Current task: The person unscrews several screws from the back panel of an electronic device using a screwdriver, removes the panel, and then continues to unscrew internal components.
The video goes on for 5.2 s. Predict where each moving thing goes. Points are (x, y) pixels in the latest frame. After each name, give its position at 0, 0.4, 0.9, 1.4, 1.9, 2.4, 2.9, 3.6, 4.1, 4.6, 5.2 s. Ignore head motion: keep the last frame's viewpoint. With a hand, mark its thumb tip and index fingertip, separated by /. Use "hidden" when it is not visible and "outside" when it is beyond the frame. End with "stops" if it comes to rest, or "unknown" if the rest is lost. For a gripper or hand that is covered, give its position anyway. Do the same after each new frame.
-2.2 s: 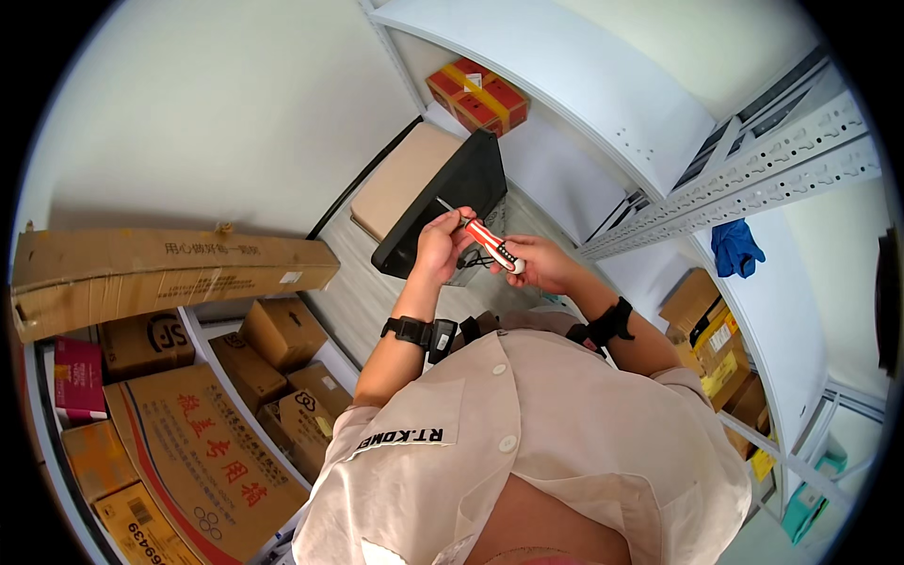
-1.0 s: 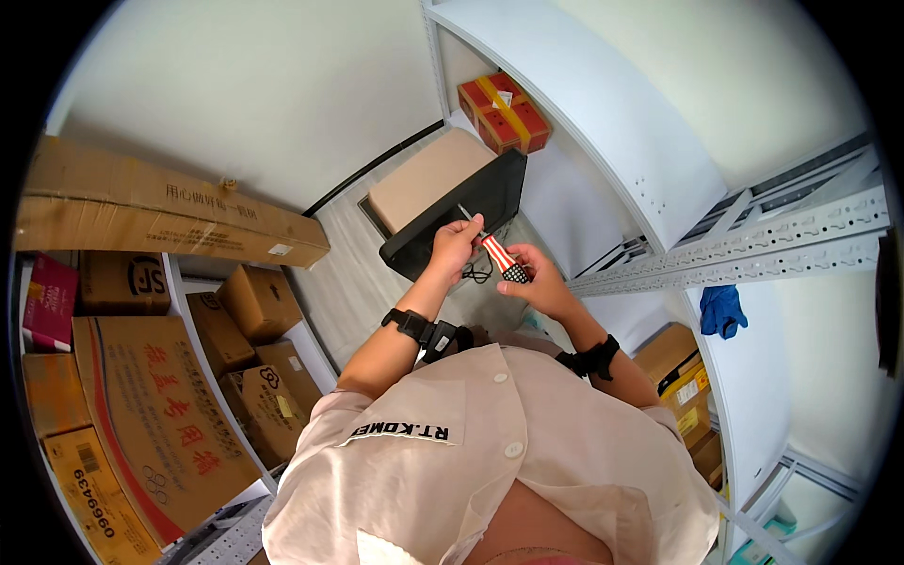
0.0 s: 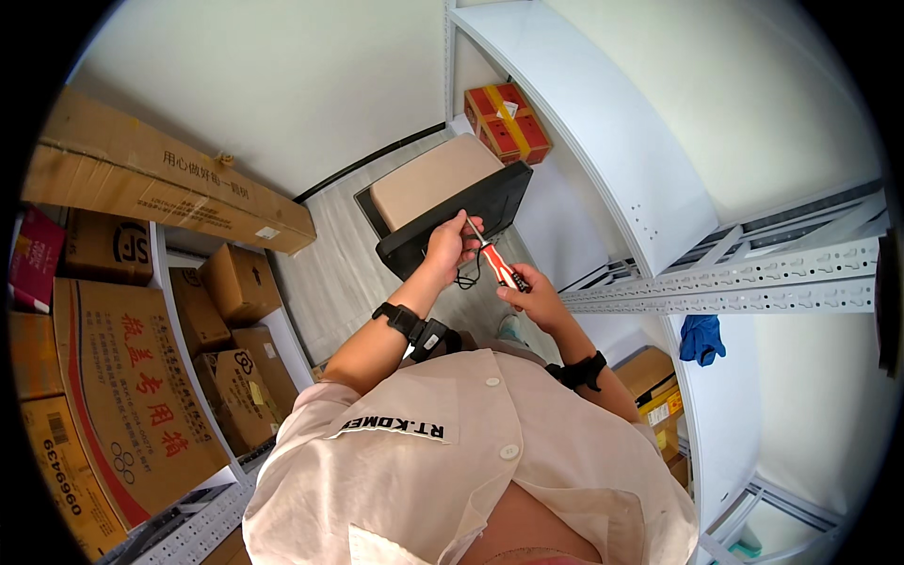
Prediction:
stars-and-stripes screwdriver: (492, 256) (492, 257) (495, 258) (510, 275) (542, 296) (623, 292) (638, 278) (639, 293) (643, 296) (626, 285) (531, 266)
small metal screw: hidden hidden (464, 214) (484, 235) (533, 250) (630, 252) (648, 237) (625, 201) (622, 202) hidden hidden
left hand: (461, 212)/(480, 223) (460, 213)/(481, 224) (463, 217)/(475, 219) (479, 229)/(486, 230) (532, 248)/(534, 243) (628, 251)/(629, 249) (646, 237)/(645, 235) (625, 202)/(621, 201) (621, 203)/(619, 200) (614, 191)/(614, 181) (464, 211)/(467, 203)
right hand: (498, 290)/(500, 275) (500, 293)/(503, 276) (503, 295)/(508, 274) (516, 309)/(518, 286) (542, 329)/(547, 303) (623, 321)/(627, 300) (637, 308)/(637, 288) (648, 319)/(642, 301) (650, 322)/(646, 304) (634, 313)/(628, 294) (546, 301)/(532, 278)

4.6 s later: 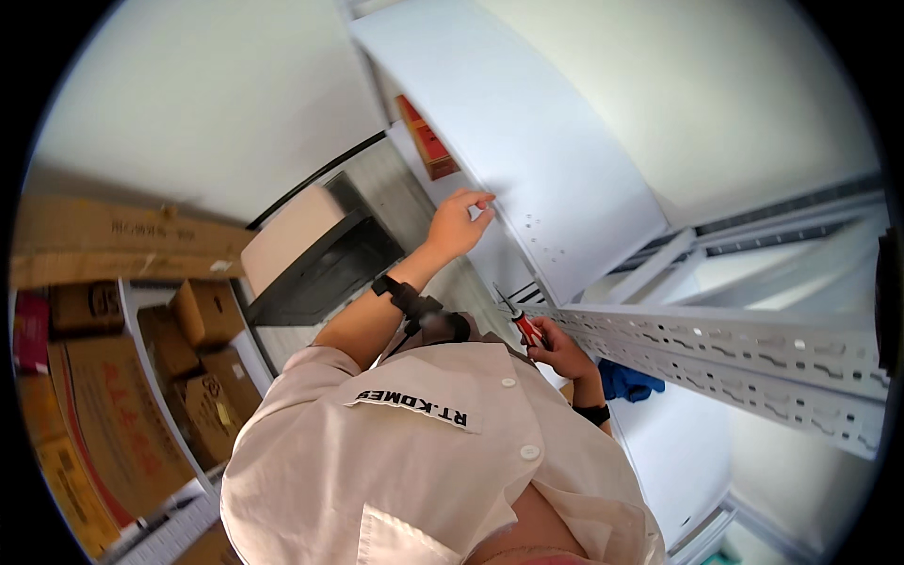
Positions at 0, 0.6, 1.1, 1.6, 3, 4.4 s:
stars-and-stripes screwdriver: (520, 319) (388, 314) (302, 347) (289, 350) (292, 347) (298, 348)
left hand: (490, 213)/(492, 200) (296, 278)/(297, 271) (259, 321)/(258, 304) (266, 317)/(264, 297) (270, 313)/(268, 294) (290, 325)/(296, 331)
right hand: (527, 352)/(524, 327) (403, 351)/(392, 326) (309, 375)/(317, 359) (295, 377)/(302, 365) (304, 364)/(301, 356) (314, 363)/(300, 374)

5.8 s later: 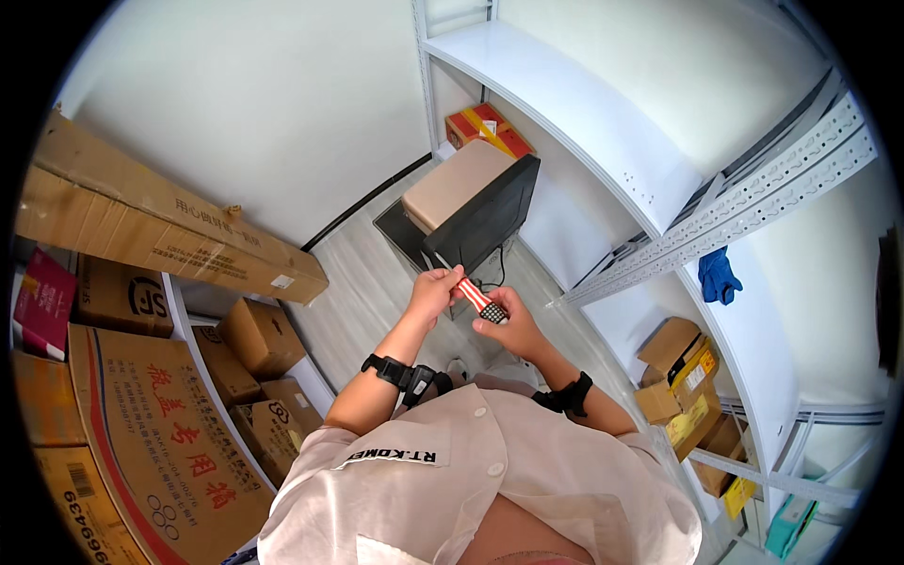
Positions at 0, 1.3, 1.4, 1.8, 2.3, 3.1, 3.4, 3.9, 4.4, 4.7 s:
stars-and-stripes screwdriver: (468, 287) (469, 289) (469, 287) (471, 289) (473, 290) (484, 297) (488, 292) (564, 278) (648, 248) (661, 237)
small metal screw: hidden hidden hidden hidden (437, 255) (445, 262) (452, 254) (552, 235) (635, 206) (652, 195)
left hand: (461, 265)/(463, 281) (452, 262)/(455, 266) (452, 263)/(453, 267) (454, 266)/(454, 263) (433, 257)/(452, 259) (443, 258)/(451, 258) (449, 250)/(453, 251) (550, 233)/(553, 230) (636, 205)/(633, 204) (652, 195)/(650, 193)
right hand: (477, 321)/(486, 301) (488, 319)/(488, 302) (486, 322)/(489, 297) (493, 309)/(488, 300) (494, 310)/(488, 302) (507, 321)/(499, 307) (513, 313)/(502, 299) (578, 295)/(568, 286) (651, 261)/(645, 259) (664, 250)/(660, 247)

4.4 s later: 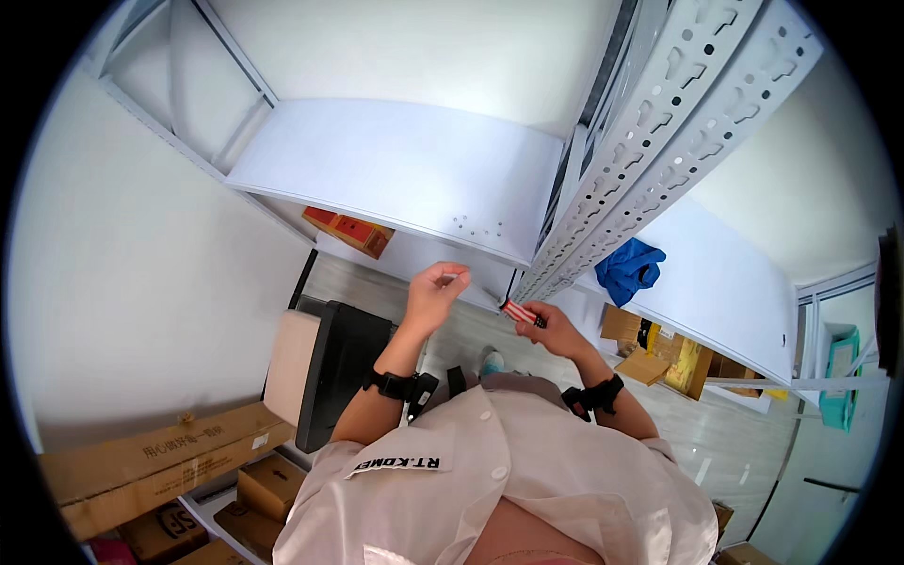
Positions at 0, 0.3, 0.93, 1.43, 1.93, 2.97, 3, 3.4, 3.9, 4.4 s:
stars-and-stripes screwdriver: (510, 307) (524, 277) (530, 273) (544, 276) (543, 280) (462, 333) (459, 336) (429, 394) (389, 440) (376, 439)
small metal screw: (468, 274) (485, 242) (474, 207) (485, 222) hidden hidden hidden hidden hidden hidden
left hand: (467, 274)/(465, 271) (484, 244)/(483, 240) (473, 210)/(473, 207) (482, 226)/(482, 223) (479, 225)/(480, 215) (370, 334)/(367, 327) (361, 342)/(358, 336) (307, 428)/(296, 417) (325, 442)/(297, 421) (358, 438)/(359, 433)
right hand: (516, 326)/(515, 317) (531, 297)/(529, 288) (539, 290)/(540, 284) (552, 293)/(554, 285) (552, 298)/(554, 288) (482, 343)/(482, 337) (479, 346)/(481, 340) (448, 405)/(454, 405) (402, 452)/(400, 442) (387, 449)/(383, 442)

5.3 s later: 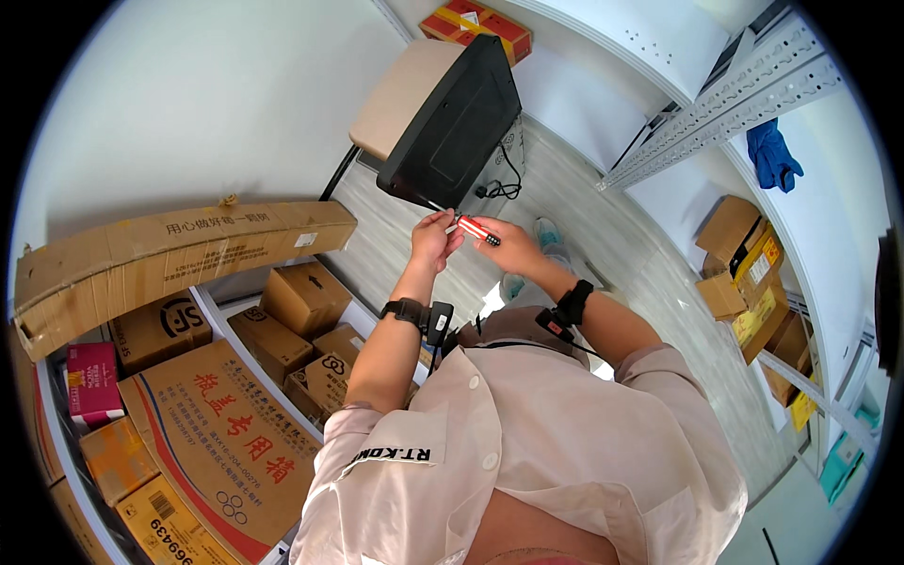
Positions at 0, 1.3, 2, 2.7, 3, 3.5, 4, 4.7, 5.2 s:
right hand: (476, 243)/(475, 221) (486, 246)/(490, 223) (488, 253)/(496, 230) (488, 242)/(494, 229) (490, 249)/(497, 226) (493, 248)/(496, 233) (494, 235)/(486, 244) (495, 233)/(491, 238) (493, 244)/(499, 222)

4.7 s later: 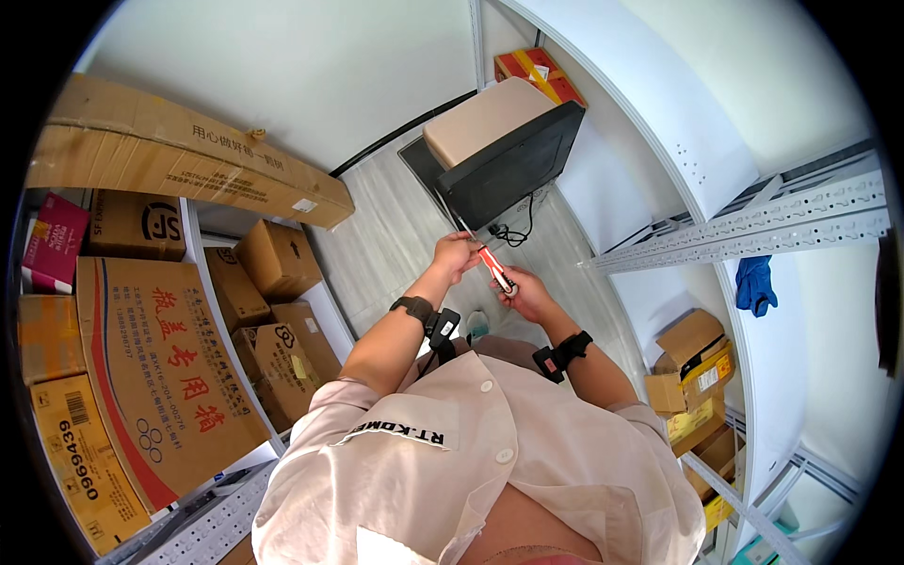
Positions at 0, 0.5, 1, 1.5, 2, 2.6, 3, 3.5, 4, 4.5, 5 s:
stars-and-stripes screwdriver: (484, 256) (487, 250) (492, 252) (515, 259) (594, 250) (691, 210) (689, 198) (690, 200) (691, 203) (680, 198) (627, 185)
small metal screw: hidden (464, 222) (463, 226) (486, 226) (580, 204) (681, 163) (684, 140) (666, 143) (662, 145) hidden hidden
left hand: (476, 238)/(477, 235) (460, 221)/(473, 226) (458, 224)/(469, 227) (483, 224)/(486, 225) (578, 203)/(580, 204) (679, 163)/(678, 162) (684, 138)/(681, 141) (665, 143)/(663, 141) (662, 149)/(661, 143) (653, 145)/(651, 136) (597, 174)/(593, 166)
right hand: (502, 269)/(495, 272) (495, 278)/(507, 261) (500, 279)/(510, 260) (521, 290)/(530, 268) (593, 281)/(600, 263) (691, 235)/(695, 223) (692, 223)/(692, 213) (694, 226)/(693, 217) (693, 227)/(693, 218) (685, 224)/(683, 214) (639, 215)/(632, 207)

